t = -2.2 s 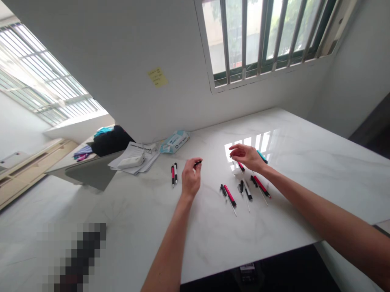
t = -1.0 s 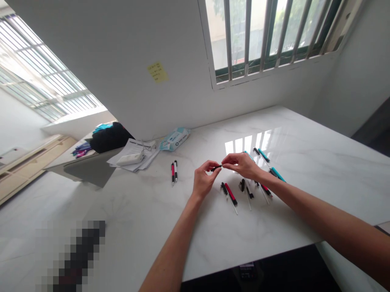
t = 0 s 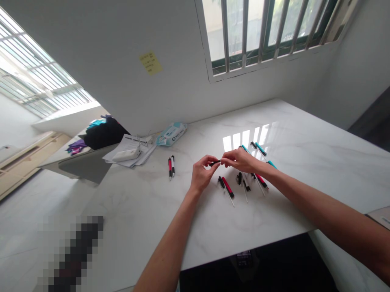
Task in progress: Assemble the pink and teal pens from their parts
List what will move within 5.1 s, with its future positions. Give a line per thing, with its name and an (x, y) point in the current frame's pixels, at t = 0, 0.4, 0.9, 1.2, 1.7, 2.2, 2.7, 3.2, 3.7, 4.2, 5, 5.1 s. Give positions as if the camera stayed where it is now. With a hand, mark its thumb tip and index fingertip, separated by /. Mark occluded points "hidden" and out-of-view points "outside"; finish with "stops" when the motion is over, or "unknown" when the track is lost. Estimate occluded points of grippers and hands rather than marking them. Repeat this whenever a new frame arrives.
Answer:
black pen grip section: (214, 162) (215, 162) (214, 163) (215, 162) (213, 162) (210, 157) (204, 151) (206, 151) (209, 153) (205, 153) (208, 153) (208, 153)
pink pen barrel: (238, 156) (238, 156) (238, 156) (238, 156) (238, 156) (238, 156) (238, 156) (238, 155) (218, 162) (212, 160) stops
left hand: (220, 162)/(218, 163) (220, 162)/(218, 162) (221, 163)/(219, 162) (220, 162)/(219, 162) (220, 161)/(219, 161) (218, 160)/(216, 157) (209, 154)/(211, 155) (212, 155)/(213, 156) (215, 157)/(216, 158) stops
right hand: (222, 161)/(224, 166) (222, 163)/(221, 161) (222, 161)/(223, 163) (222, 161)/(222, 163) (222, 160)/(223, 163) (220, 160)/(222, 167) (242, 160)/(231, 146) (246, 163)/(230, 148) (224, 170)/(210, 152) (227, 161)/(227, 158) (233, 162)/(230, 160) (235, 163)/(233, 162)

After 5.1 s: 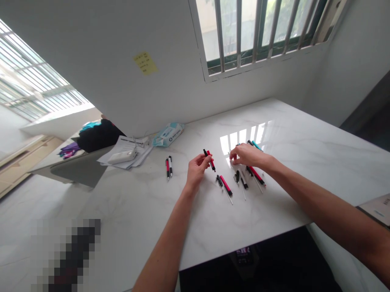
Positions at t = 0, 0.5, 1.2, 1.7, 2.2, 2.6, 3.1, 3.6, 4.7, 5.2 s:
black pen grip section: (205, 152) (208, 153) (216, 156) (216, 157) (214, 155) (210, 153) (210, 152) (210, 152) (219, 158) (219, 158)
pink pen barrel: (211, 160) (213, 160) (217, 164) (217, 167) (216, 162) (212, 161) (212, 160) (212, 161) (219, 163) (219, 164)
thin pen ink refill: hidden hidden (221, 153) (219, 153) (219, 152) (229, 155) (233, 151) (233, 153) (223, 143) (226, 140)
left hand: (212, 155)/(212, 156) (214, 156)/(214, 157) (221, 161)/(221, 161) (222, 162)/(222, 162) (219, 159)/(219, 159) (216, 158)/(216, 157) (215, 157)/(216, 156) (215, 157)/(215, 157) (223, 163)/(223, 162) (222, 163)/(223, 163)
right hand: (233, 162)/(230, 161) (232, 160)/(231, 162) (222, 155)/(221, 149) (221, 155)/(220, 149) (221, 152)/(221, 150) (234, 153)/(239, 153) (238, 155)/(241, 155) (239, 155)/(241, 154) (225, 147)/(223, 145) (223, 146)/(224, 145)

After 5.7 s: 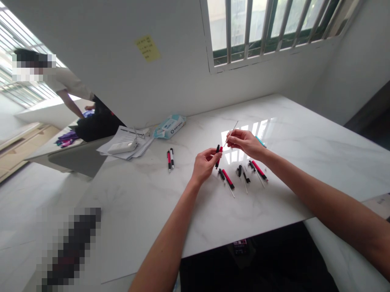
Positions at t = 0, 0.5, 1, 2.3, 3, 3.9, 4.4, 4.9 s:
black pen grip section: (218, 148) (218, 149) (218, 150) (211, 149) (211, 153) (217, 155) (223, 156) (233, 136)
pink pen barrel: (219, 157) (219, 157) (218, 157) (208, 152) (207, 155) (211, 159) (215, 159) (211, 155)
thin pen ink refill: (231, 134) (229, 134) (229, 133) (221, 142) (222, 147) (229, 152) (226, 149) (222, 147)
left hand: (223, 153)/(223, 153) (223, 153)/(223, 154) (223, 154)/(223, 154) (215, 152)/(215, 149) (211, 155)/(215, 152) (219, 158)/(221, 156) (223, 158)/(223, 158) (214, 154)/(215, 154)
right hand: (227, 139)/(228, 141) (226, 141)/(225, 142) (226, 138)/(226, 139) (233, 146)/(231, 149) (231, 145)/(227, 143) (227, 155)/(224, 150) (222, 157)/(221, 158) (231, 138)/(227, 137)

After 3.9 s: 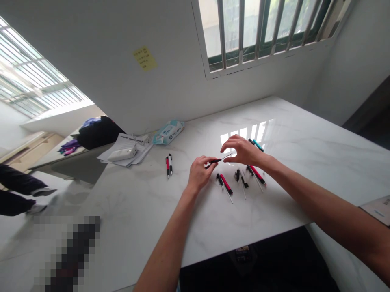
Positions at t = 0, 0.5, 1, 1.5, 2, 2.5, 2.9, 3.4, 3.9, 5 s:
black pen grip section: (215, 161) (221, 162) (229, 141) (228, 143) (226, 144) (225, 148) (221, 152) (219, 156) stops
thin pen ink refill: (227, 157) (223, 154) (220, 152) (219, 152) (218, 153) (217, 153) (217, 155) hidden hidden hidden
left hand: (217, 163)/(219, 161) (221, 163)/(221, 163) (212, 160)/(214, 159) (211, 160)/(213, 158) (209, 160)/(212, 158) (209, 160)/(212, 159) (211, 161)/(214, 159) (214, 162)/(217, 159) stops
right hand: (224, 160)/(222, 155) (219, 163)/(218, 164) (228, 144)/(224, 142) (226, 146)/(226, 143) (228, 141)/(228, 140) (229, 147)/(228, 145) (226, 152)/(224, 150) (222, 156)/(222, 156) (224, 155)/(221, 155) (222, 154)/(227, 159)

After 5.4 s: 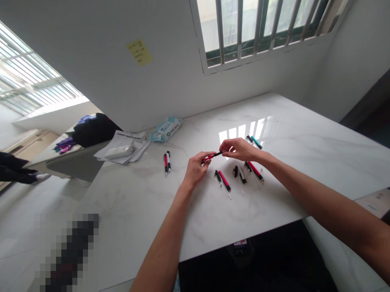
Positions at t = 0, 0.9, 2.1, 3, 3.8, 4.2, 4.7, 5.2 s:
black pen grip section: (217, 154) (215, 155) (215, 153) (216, 152) (211, 162) (210, 157) (220, 141) (207, 155)
pink pen barrel: (209, 157) (206, 159) (206, 156) (207, 155) (203, 160) (201, 162) (210, 142) (198, 149)
left hand: (209, 161)/(217, 154) (210, 162)/(215, 154) (209, 159)/(212, 151) (210, 158)/(213, 152) (208, 154)/(208, 150) (190, 148)/(195, 147) (206, 152)/(207, 148) (206, 153)/(206, 153)
right hand: (222, 155)/(220, 153) (219, 154)/(221, 157) (218, 154)/(220, 155) (217, 155)/(219, 153) (211, 160)/(213, 162) (213, 154)/(214, 158) (221, 139)/(221, 146) (211, 160)/(205, 156)

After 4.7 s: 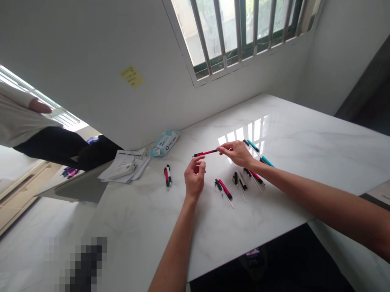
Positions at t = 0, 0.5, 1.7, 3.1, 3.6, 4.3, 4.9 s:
black pen grip section: (215, 151) (204, 166) (171, 174) (171, 177) stops
pink pen barrel: (205, 153) (195, 161) (171, 167) stops
black pen grip section: (234, 148) (234, 148) (234, 148) (213, 155) (207, 153) (211, 155) (213, 155)
left hand: (203, 162)/(204, 158) (204, 163)/(204, 162) (172, 175)/(170, 175) (212, 153)/(208, 153) (210, 155)/(208, 154) (214, 157)/(212, 155) (218, 157)/(217, 155)
right hand: (217, 148)/(218, 154) (209, 170)/(204, 166) (235, 138)/(229, 138) (218, 160)/(203, 148) (229, 145)/(224, 143) (232, 145)/(227, 145) (219, 153)/(218, 149)

